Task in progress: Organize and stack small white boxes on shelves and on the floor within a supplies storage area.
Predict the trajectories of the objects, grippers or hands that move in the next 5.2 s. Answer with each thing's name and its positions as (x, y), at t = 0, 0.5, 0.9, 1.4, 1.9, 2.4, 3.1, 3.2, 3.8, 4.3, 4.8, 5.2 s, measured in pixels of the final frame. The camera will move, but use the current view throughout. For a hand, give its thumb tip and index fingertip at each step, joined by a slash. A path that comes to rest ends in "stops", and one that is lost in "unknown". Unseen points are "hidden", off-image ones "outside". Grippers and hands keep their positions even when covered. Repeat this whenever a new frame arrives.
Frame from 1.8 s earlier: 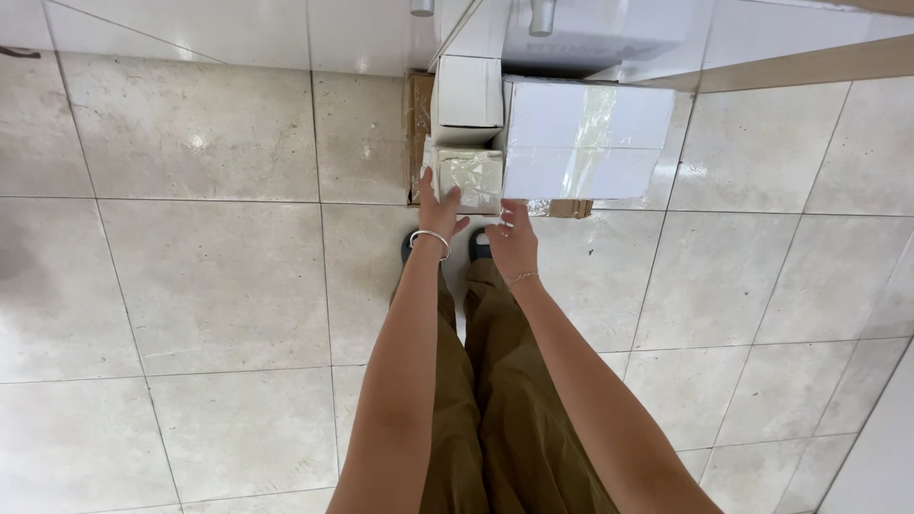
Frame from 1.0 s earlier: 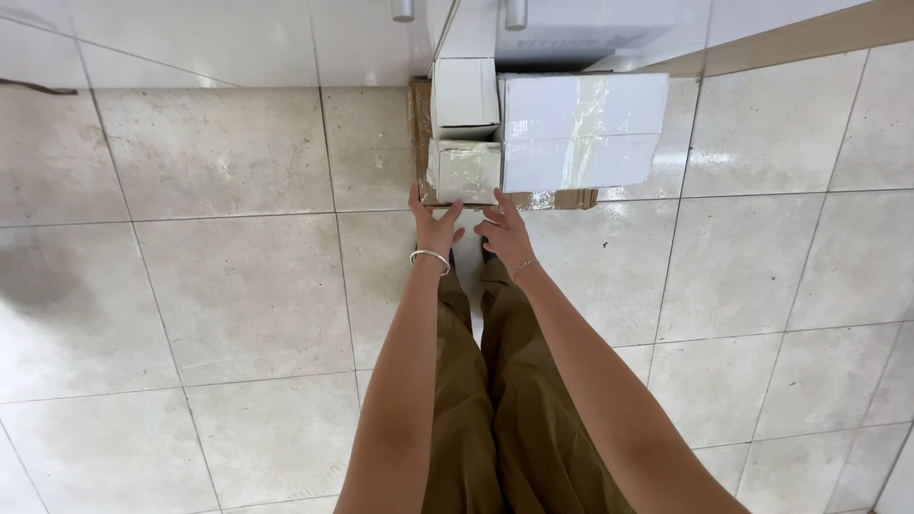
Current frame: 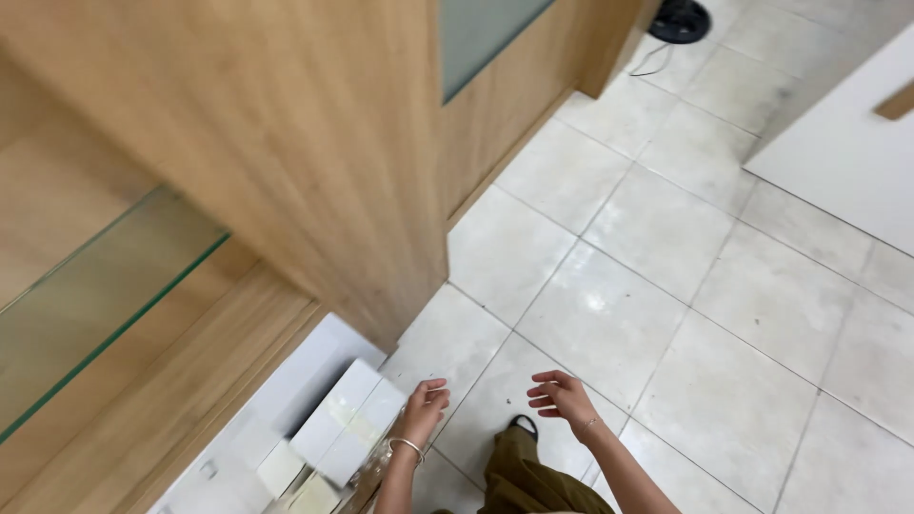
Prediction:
left hand: (449, 392)/(447, 383) (604, 282)/(604, 276) (689, 140)/(689, 141) (762, 39)/(759, 36) outside outside outside outside outside outside outside outside
right hand: (546, 384)/(535, 380) (674, 281)/(664, 276) (732, 162)/(721, 158) (810, 56)/(800, 54) outside outside outside outside outside outside outside outside

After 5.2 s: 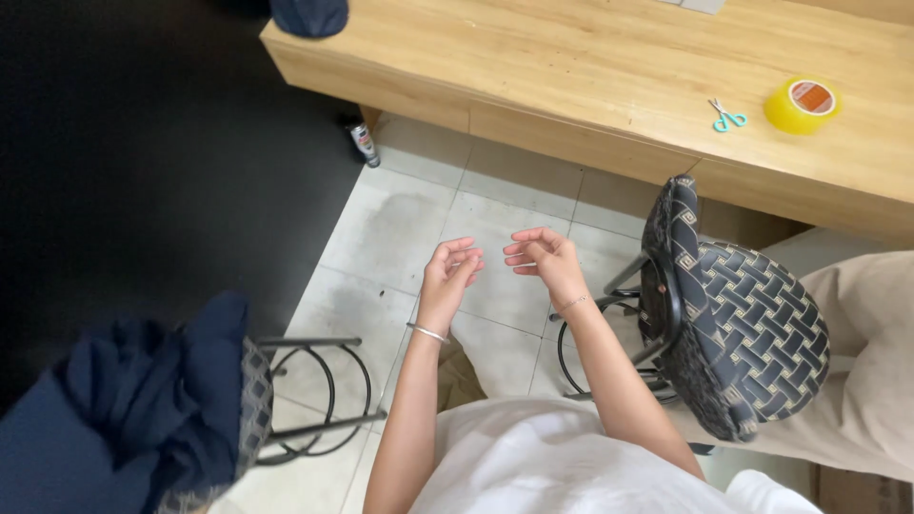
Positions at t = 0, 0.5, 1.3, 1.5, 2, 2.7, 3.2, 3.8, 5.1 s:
wide white cardboard box: hidden outside outside outside outside outside (481, 31) (359, 195) outside
left hand: (474, 257)/(472, 241) (476, 115)/(478, 104) (580, 5)/outside outside outside outside outside/(441, 19) (365, 190)/(319, 218) outside
right hand: (527, 245)/(516, 239) (539, 135)/(533, 129) outside outside outside outside (510, 1)/outside (373, 143)/(352, 150) outside

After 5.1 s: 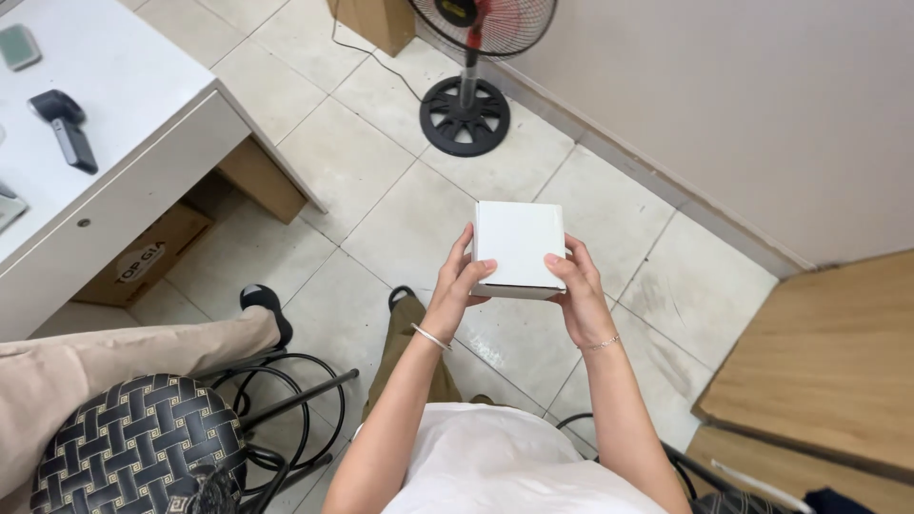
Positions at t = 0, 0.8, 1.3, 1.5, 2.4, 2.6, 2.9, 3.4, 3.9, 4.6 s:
wide white cardboard box: (518, 250) outside outside outside outside outside outside outside outside outside
left hand: (488, 265)/(466, 226) outside/(254, 1) outside outside outside outside outside outside outside outside
right hand: (555, 258)/(555, 234) outside outside outside outside outside outside outside outside outside

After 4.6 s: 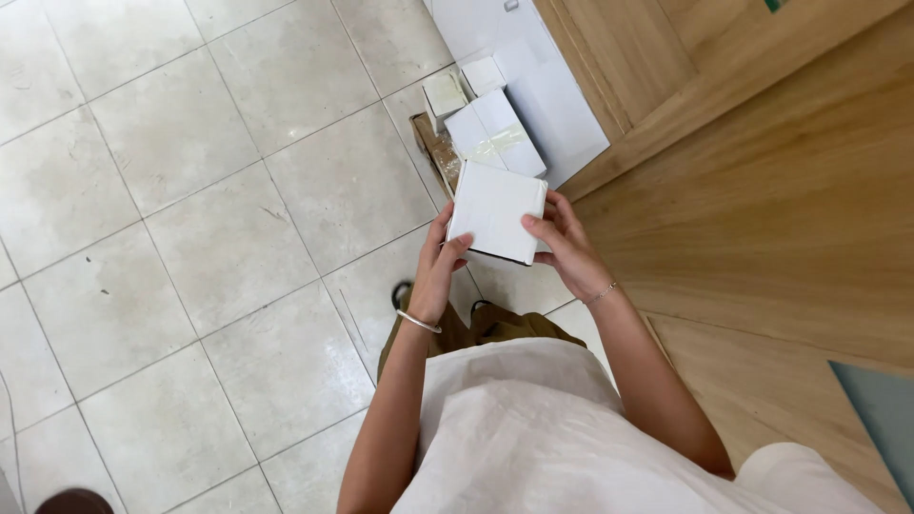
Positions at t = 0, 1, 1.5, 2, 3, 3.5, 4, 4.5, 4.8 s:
wide white cardboard box: (497, 213) (489, 54) (496, 55) (495, 53) (495, 53) hidden hidden hidden hidden
left hand: (464, 235)/(450, 202) (466, 58)/(473, 54) (487, 52)/(485, 51) (463, 70)/(457, 69) (551, 421)/(557, 424) outside outside outside outside
right hand: (529, 217)/(534, 192) (479, 79)/(493, 91) (485, 81)/(501, 91) (478, 130)/(491, 138) (544, 505)/(554, 495) outside outside outside outside

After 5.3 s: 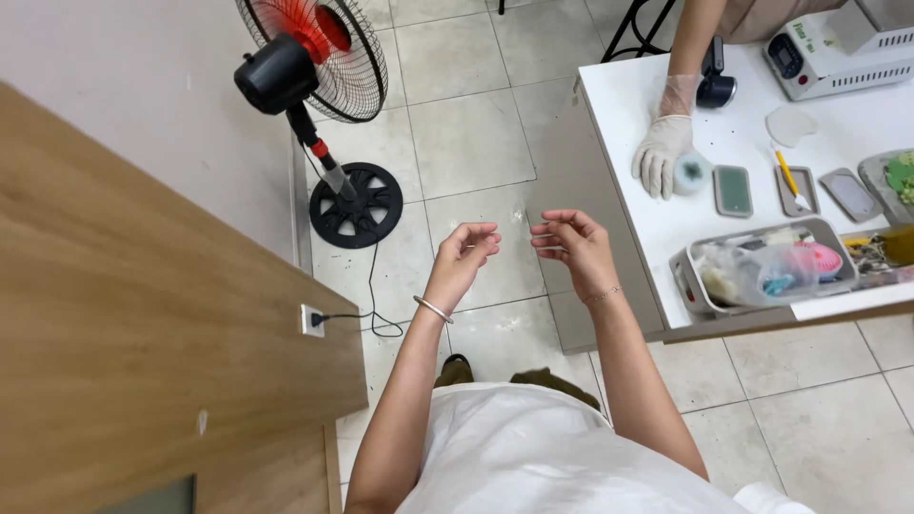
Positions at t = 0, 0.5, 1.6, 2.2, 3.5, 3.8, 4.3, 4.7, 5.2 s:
left hand: (488, 238)/(494, 229) (481, 72)/(484, 66) outside outside outside outside outside outside outside
right hand: (555, 224)/(545, 217) (534, 42)/(527, 41) outside outside outside outside outside outside outside

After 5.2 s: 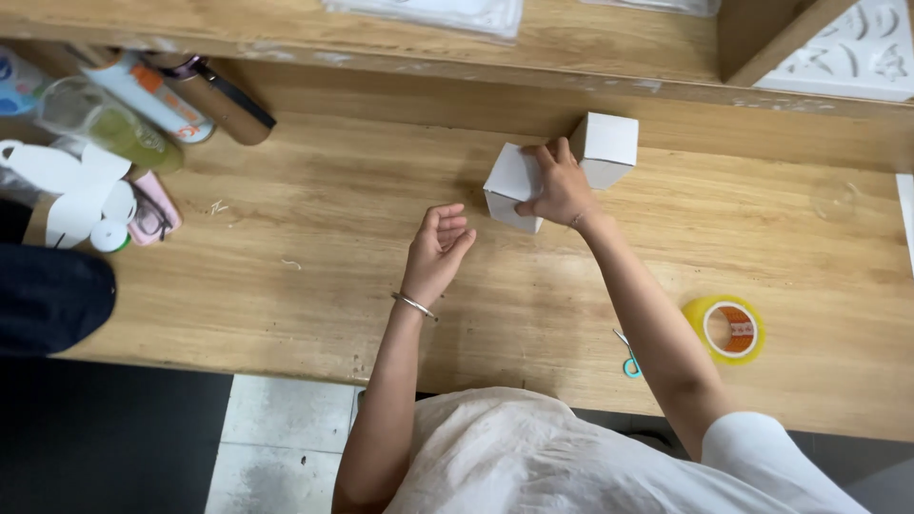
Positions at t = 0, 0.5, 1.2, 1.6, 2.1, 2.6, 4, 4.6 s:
small white cardboard box: (516, 187) (367, 339) outside outside outside outside outside outside
left hand: (472, 229)/(462, 209) (355, 371)/(255, 313) outside outside outside outside outside outside
right hand: (521, 217)/(528, 151) (383, 343)/(338, 264) outside outside outside outside outside outside

